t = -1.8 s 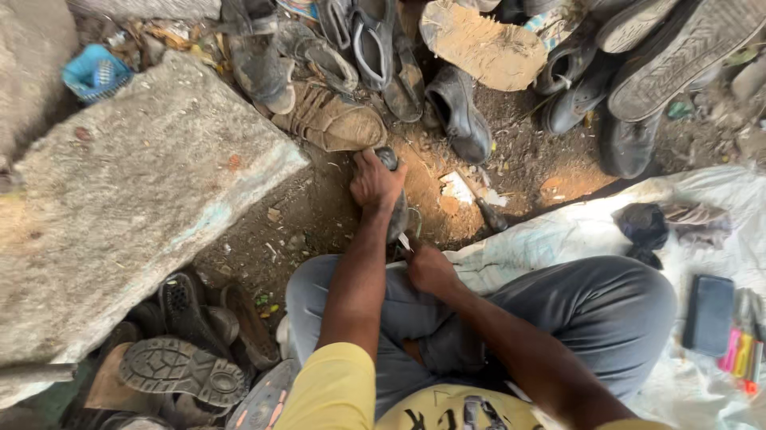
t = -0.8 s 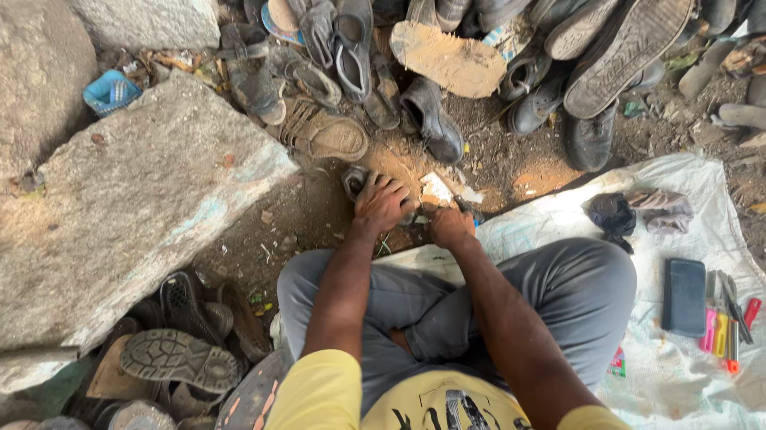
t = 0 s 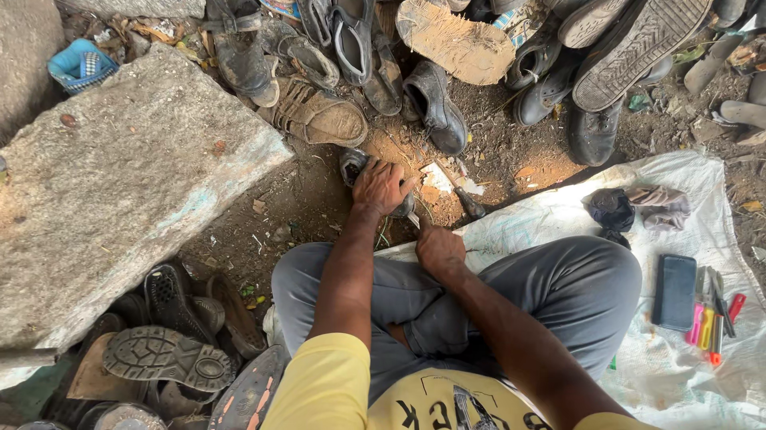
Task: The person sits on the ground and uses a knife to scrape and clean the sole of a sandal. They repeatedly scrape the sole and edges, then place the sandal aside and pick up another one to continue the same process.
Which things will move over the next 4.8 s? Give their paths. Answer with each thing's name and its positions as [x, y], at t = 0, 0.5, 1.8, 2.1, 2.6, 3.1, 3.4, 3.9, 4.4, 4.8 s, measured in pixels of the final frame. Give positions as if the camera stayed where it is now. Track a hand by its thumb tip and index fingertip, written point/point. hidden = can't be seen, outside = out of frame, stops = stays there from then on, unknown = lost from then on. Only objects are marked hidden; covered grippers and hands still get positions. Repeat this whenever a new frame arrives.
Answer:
knife: [416, 222] [417, 229] [410, 208] [411, 208] [410, 214] [408, 198] [398, 198] [393, 205] [429, 209] [416, 185]
small black shoe upper: [375, 182] [376, 185] [358, 192] [358, 191] [360, 188] [358, 184] [359, 180] [361, 178] [361, 186] [384, 201]
left hand: [415, 180]/[396, 176] [413, 175]/[394, 176] [391, 180]/[382, 164] [386, 173]/[382, 159] [383, 169]/[380, 155] [377, 160]/[375, 148] [374, 157]/[374, 146] [369, 153]/[372, 145] [384, 156]/[376, 151] [394, 167]/[387, 168]
right hand: [423, 234]/[424, 221] [419, 246]/[421, 226] [417, 220]/[423, 218] [421, 211]/[421, 221] [416, 229]/[420, 221] [412, 211]/[416, 205] [397, 199]/[402, 200] [397, 209]/[400, 197] [439, 226]/[448, 224] [407, 219]/[423, 173]

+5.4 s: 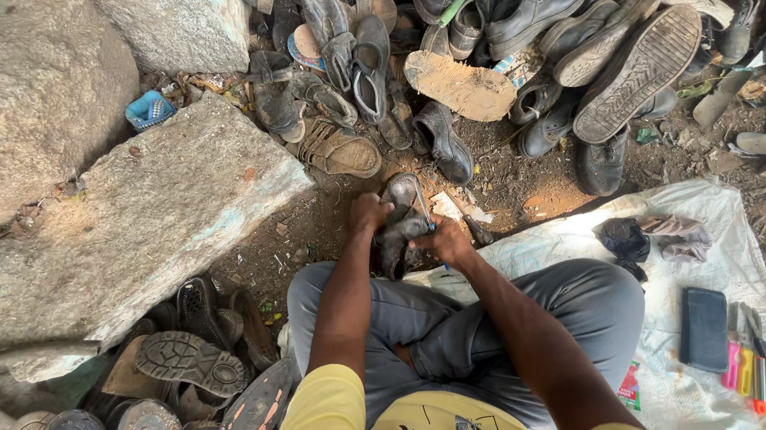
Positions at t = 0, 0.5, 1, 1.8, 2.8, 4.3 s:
knife: [427, 217] [546, 150] [532, 172] [464, 174] [449, 163] [470, 200]
small black shoe upper: [400, 239] [488, 160] hidden hidden hidden hidden
dark shoe sole with grid heel: [399, 203] [389, 195] [398, 192] outside hidden hidden
dusty grey strap shoe: [370, 69] [370, 69] [370, 69] [370, 69] [370, 69] [391, 197]
left hand: [389, 203]/[378, 204] [384, 183]/[379, 192] [388, 183]/[386, 186] outside [396, 113]/[381, 104] [379, 217]/[373, 208]
right hand: [412, 247]/[412, 230] [523, 170]/[530, 165] [524, 171]/[533, 164] [461, 196]/[475, 182] [456, 179]/[470, 174] [475, 224]/[484, 222]

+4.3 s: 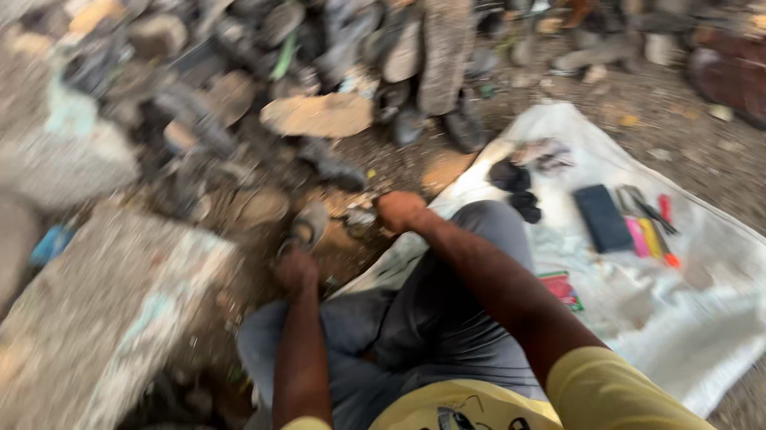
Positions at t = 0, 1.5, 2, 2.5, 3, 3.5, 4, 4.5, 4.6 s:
knife: [367, 205] hidden [369, 198] [343, 202] [340, 227] [331, 225] [335, 228] [326, 224] [326, 222]
dusty grey strap shoe: [304, 232] hidden [318, 198] [329, 207] [306, 219] [304, 220] [301, 217] stops
left hand: [305, 254]/[297, 248] [429, 173]/[409, 165] [324, 222]/[305, 215] [342, 218]/[334, 224] [320, 223]/[310, 225] [320, 230]/[314, 233] [314, 219]/[306, 224] [315, 220]/[306, 229] [310, 221]/[304, 223]
right hand: [381, 224]/[388, 219] [414, 242]/[420, 249] [381, 218]/[385, 208] [359, 218]/[357, 211] [356, 238]/[353, 223] [334, 228]/[351, 242] [350, 236]/[358, 239] [327, 223]/[330, 222] [329, 227]/[332, 229]

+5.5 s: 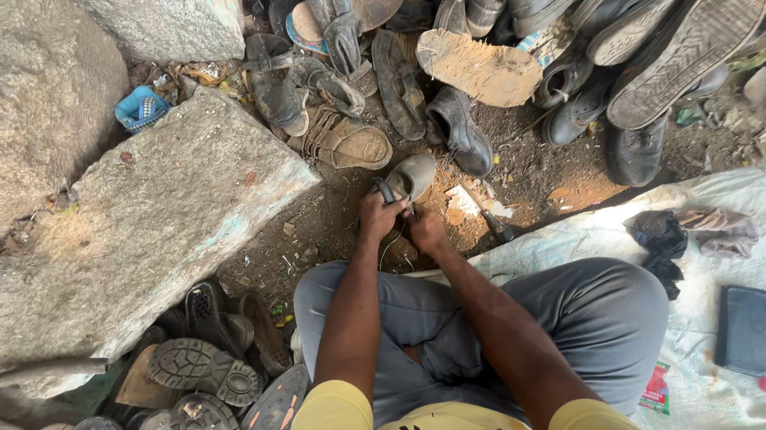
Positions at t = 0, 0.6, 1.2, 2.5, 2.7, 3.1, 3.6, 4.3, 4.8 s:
knife: [410, 210] [404, 213] [404, 218] [400, 237] [406, 241] [410, 224] [408, 232] [408, 251] [433, 242]
left hand: [403, 201]/[397, 197] [401, 199]/[395, 193] [401, 195]/[395, 189] [404, 201]/[400, 192] [397, 219]/[392, 220] [410, 207]/[403, 204] [417, 207]/[409, 206] [410, 189]/[404, 190] [426, 234]/[415, 219]
right hand: [409, 211]/[411, 207] [403, 219]/[406, 224] [403, 227]/[403, 229] [400, 248]/[407, 239] [403, 241]/[404, 237] [411, 228]/[414, 214] [407, 237]/[412, 227] [407, 268]/[416, 262] [426, 246]/[429, 241]

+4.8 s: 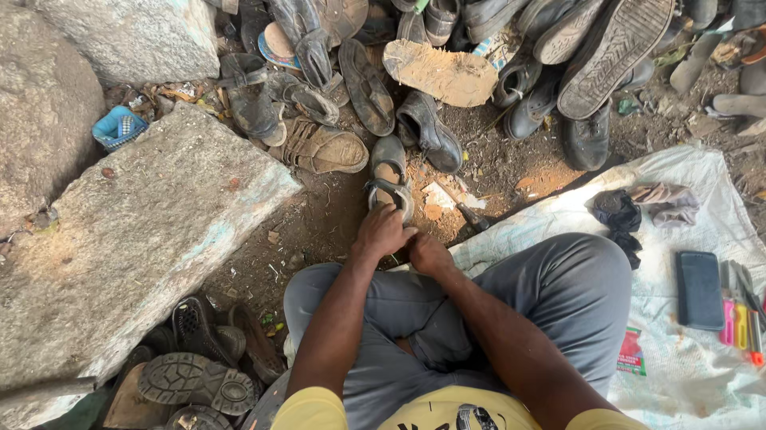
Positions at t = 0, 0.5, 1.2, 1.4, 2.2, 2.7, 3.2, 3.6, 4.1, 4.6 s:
knife: [416, 238] [438, 227] [429, 223] [426, 222] [423, 209] [424, 207] [426, 207] [426, 213] [427, 216] hidden
dusty grey strap shoe: [388, 182] [393, 191] [382, 207] [382, 188] [371, 183] [371, 180] [373, 177] [371, 182] [372, 176] [365, 185]
left hand: [408, 230]/[397, 217] [426, 226]/[425, 218] [427, 214]/[424, 211] [424, 208]/[425, 205] [414, 181]/[405, 186] [411, 181]/[403, 184] [409, 179]/[406, 184] [408, 174]/[401, 186] [405, 172]/[401, 177] [387, 164]/[390, 168]
right hand: [410, 244]/[413, 239] [446, 239]/[442, 229] [440, 221]/[442, 228] [428, 228]/[430, 227] [429, 213]/[439, 234] [430, 213]/[441, 237] [430, 218]/[435, 224] [428, 224]/[437, 232] [434, 238]/[441, 220] [434, 242]/[437, 247]

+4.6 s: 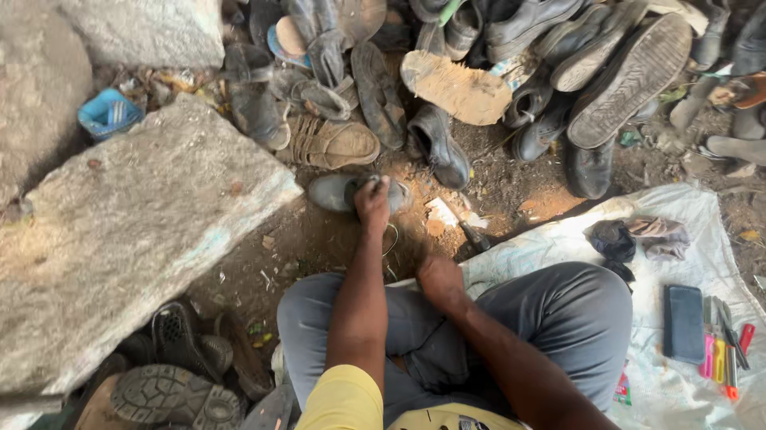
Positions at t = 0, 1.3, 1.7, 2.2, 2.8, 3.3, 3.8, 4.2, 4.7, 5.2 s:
knife: hidden [403, 203] [409, 220] [404, 208] [403, 246] [414, 223] [405, 244] [400, 236] [406, 231] [397, 241]
dusty grey strap shoe: [357, 193] [362, 222] [361, 224] [365, 225] [359, 227] [363, 222] stops
left hand: [382, 174]/[384, 178] [395, 198]/[392, 191] [393, 192]/[389, 191] [401, 199]/[398, 191] [389, 191]/[388, 187] [385, 189]/[375, 186] [379, 188]/[374, 187] [374, 187]/[370, 183] [369, 187]/[364, 186] [367, 186]/[363, 183]
right hand: [424, 257]/[426, 262] [415, 214]/[411, 202] [412, 227]/[417, 222] [405, 207]/[405, 208] [406, 262]/[413, 254] [415, 234]/[421, 228] [408, 252]/[415, 235] [407, 251]/[408, 236] [408, 243]/[414, 239] [399, 258]/[407, 250]

